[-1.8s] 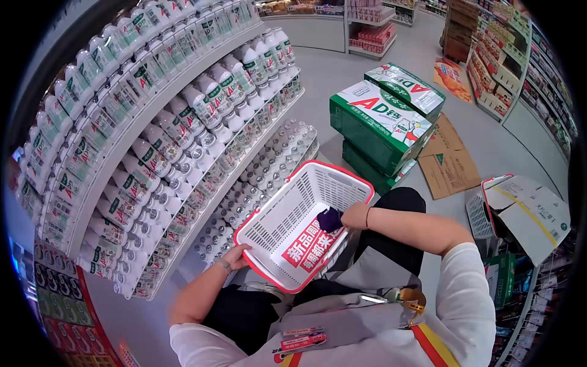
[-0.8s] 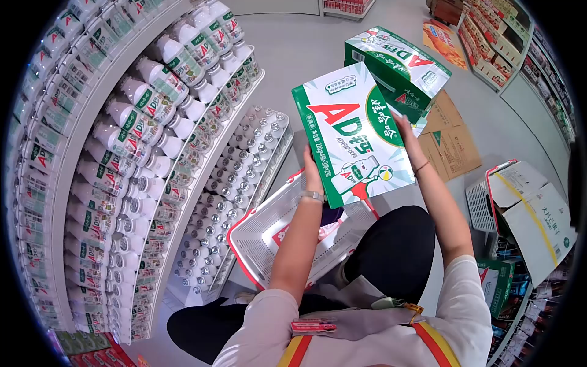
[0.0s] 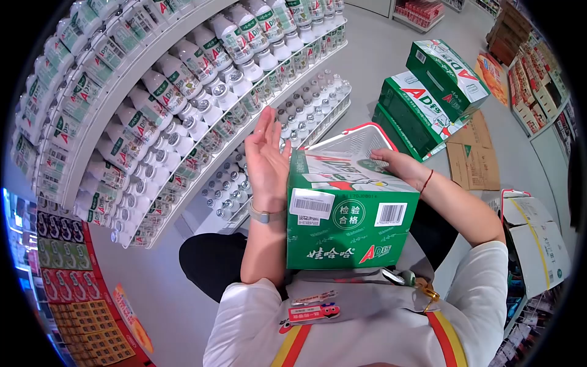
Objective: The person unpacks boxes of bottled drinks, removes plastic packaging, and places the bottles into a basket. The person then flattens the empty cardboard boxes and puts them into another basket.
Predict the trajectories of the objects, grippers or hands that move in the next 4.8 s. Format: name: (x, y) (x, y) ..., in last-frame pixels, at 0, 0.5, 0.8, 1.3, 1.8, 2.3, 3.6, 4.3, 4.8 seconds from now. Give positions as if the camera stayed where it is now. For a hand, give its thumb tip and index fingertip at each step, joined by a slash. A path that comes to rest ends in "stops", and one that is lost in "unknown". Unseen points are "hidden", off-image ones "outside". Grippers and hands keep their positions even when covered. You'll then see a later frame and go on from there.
green and white AD drink carton: (349, 211) (325, 206) (322, 205) stops
pale green box cutter: (402, 277) (402, 277) (402, 271) (439, 228) (307, 207) (299, 207) (372, 185) (372, 183) (374, 195)
left hand: (256, 127)/(269, 108) (329, 146)/(328, 134) (293, 216)/(295, 182) (290, 217)/(290, 178) (291, 229)/(297, 186) stops
right hand: (373, 151)/(363, 162) (342, 150)/(339, 147) (398, 281)/(388, 268) (428, 232)/(421, 229) (296, 220)/(304, 211) (294, 222)/(296, 214) (369, 202)/(375, 192) (359, 190)/(373, 194) (359, 201)/(371, 205)

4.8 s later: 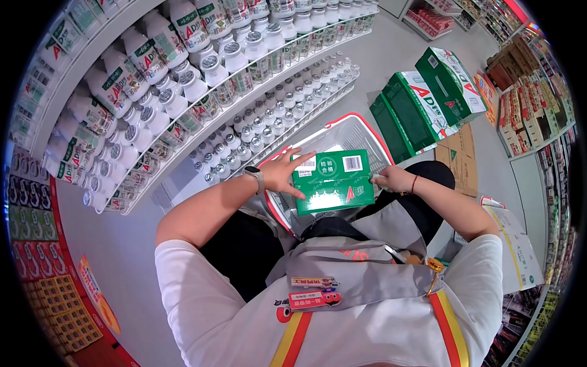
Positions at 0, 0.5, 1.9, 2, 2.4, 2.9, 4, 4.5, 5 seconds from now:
green and white AD drink carton: (333, 182) (333, 182) (335, 182) (337, 181) (335, 177) (338, 178) (317, 182) (418, 164) (437, 176)
pale green box cutter: (377, 178) (376, 205) (420, 268) stops
plastic shrink wrap of a bottle pack: hidden hidden hidden hidden hidden (346, 180) (291, 175) hidden hidden
left hand: (301, 202)/(312, 154) (305, 190)/(315, 152) (324, 167)/(332, 147) (323, 168)/(330, 152) (328, 137)/(343, 116) (318, 193)/(304, 188) (328, 169)/(325, 182) (347, 150)/(360, 163) (354, 143)/(356, 144)
right hand: (371, 180)/(380, 186) (372, 212)/(380, 216) (332, 222)/(322, 213) (333, 222)/(324, 212) (333, 230)/(323, 214) (380, 175)/(386, 179) (346, 175)/(351, 183) (452, 170)/(475, 173) (431, 165)/(453, 164)

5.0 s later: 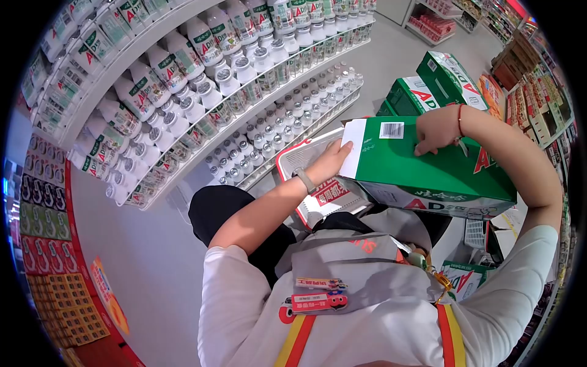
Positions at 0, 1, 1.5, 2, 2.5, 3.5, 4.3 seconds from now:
green and white AD drink carton: (427, 165) (490, 165) (483, 253) stops
plastic shrink wrap of a bottle pack: hidden (343, 162) (360, 152) (352, 150) (314, 170) (303, 180) (302, 179)
left hand: (352, 142)/(355, 144) (336, 159)/(319, 130) (348, 146)/(327, 127) (338, 148)/(346, 150) (307, 172)/(301, 162) (303, 181)/(282, 153) (310, 176)/(287, 149)
right hand: (420, 155)/(442, 153) (520, 137)/(527, 153) (443, 145)/(444, 141) (354, 139)/(365, 129) (320, 154)/(325, 162) (304, 168)/(301, 151) (313, 155)/(308, 143)

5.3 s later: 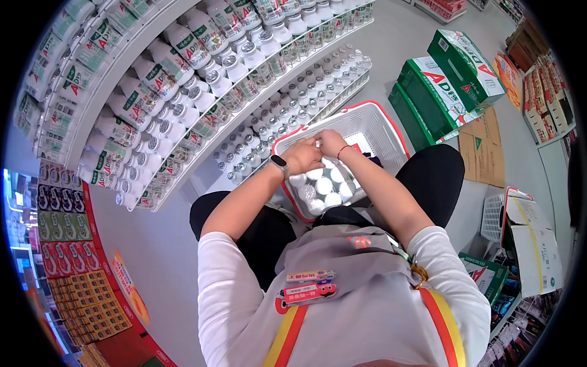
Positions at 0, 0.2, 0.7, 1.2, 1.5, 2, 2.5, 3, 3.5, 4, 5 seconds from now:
plastic shrink wrap of a bottle pack: (323, 179) (324, 174) (323, 173) (328, 161) (324, 174) (284, 189) (291, 193) stops
four-pack of white AD bottles: hidden hidden (319, 178) (332, 149) (329, 157) (316, 172) (320, 117) (246, 151) hidden hidden hidden
four-pack of white AD bottles: hidden hidden (341, 165) (365, 140) (359, 156) (354, 153) (354, 153) (331, 139) (341, 140) (356, 139) (264, 124)
four-pack of white AD bottles: hidden hidden (364, 162) (367, 156) (336, 134) stops
left hand: (323, 167)/(318, 164) (314, 177)/(304, 174) (282, 189)/(281, 191) (310, 158)/(311, 158) (304, 182)/(301, 176) (311, 166)/(301, 162) (315, 127)/(313, 122) (235, 167)/(231, 156) unknown
right hand: (320, 148)/(313, 141) (334, 139)/(325, 134) (363, 139)/(362, 135) (346, 123)/(346, 120) (333, 157)/(348, 133) (320, 186)/(327, 179) (336, 114)/(335, 111) (335, 163)/(346, 163) (350, 139)/(357, 135) (364, 155)/(364, 137) (275, 148)/(271, 144)

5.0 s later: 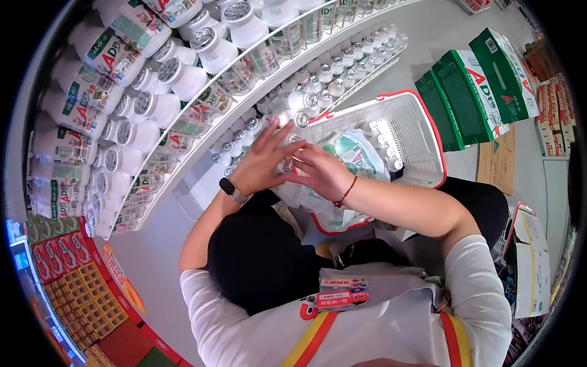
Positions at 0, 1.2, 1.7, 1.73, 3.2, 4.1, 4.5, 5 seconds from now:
plastic shrink wrap of a bottle pack: (312, 200) (312, 200) (312, 200) (312, 200) (312, 200) (333, 189) (386, 134) (405, 142)
four-pack of white AD bottles: (292, 124) (198, 169) hidden hidden hidden hidden hidden hidden
four-pack of white AD bottles: (387, 145) (383, 143) (387, 145) (387, 145) (231, 132) hidden hidden hidden
left hand: (288, 176)/(303, 146) (191, 184)/(180, 176) (187, 126)/(178, 124) (188, 126)/(179, 124) (189, 140)/(183, 134) (197, 131)/(192, 126) (200, 128)/(196, 122) (207, 122)/(204, 117)
right hand: (300, 153)/(292, 143) (379, 150)/(386, 140) (374, 129)/(378, 127) (373, 132)/(377, 127) (226, 119)/(221, 117) (354, 199)/(338, 190) (430, 118)/(424, 110) (341, 150)/(347, 131)

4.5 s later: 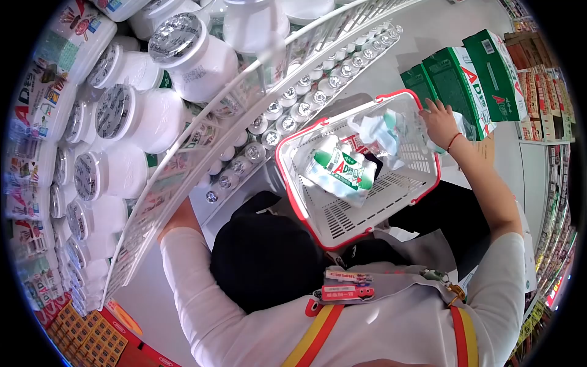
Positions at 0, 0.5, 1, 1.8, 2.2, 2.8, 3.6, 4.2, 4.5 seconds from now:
plastic shrink wrap of a bottle pack: (381, 136) (398, 142) stops
shrink-wrapped pack of white bottles: (341, 171) (340, 171) (338, 162) (364, 164) (366, 166) (370, 167) (353, 187) (350, 202) (346, 207)
left hand: (169, 143)/(163, 137) (176, 136)/(171, 130) (279, 176)/(288, 171) (356, 177)/(362, 150) (371, 168)/(368, 147) (374, 164)/(370, 144) (356, 186)/(349, 178) (346, 219)/(343, 200) (349, 226)/(349, 210)
right hand: (431, 123)/(424, 114) (335, 158)/(339, 134) (335, 189)/(327, 149) (364, 144)/(356, 121) (365, 143)/(360, 126) (372, 145)/(362, 122) (363, 156)/(359, 150) (360, 207)/(354, 192) (354, 226)/(350, 207)

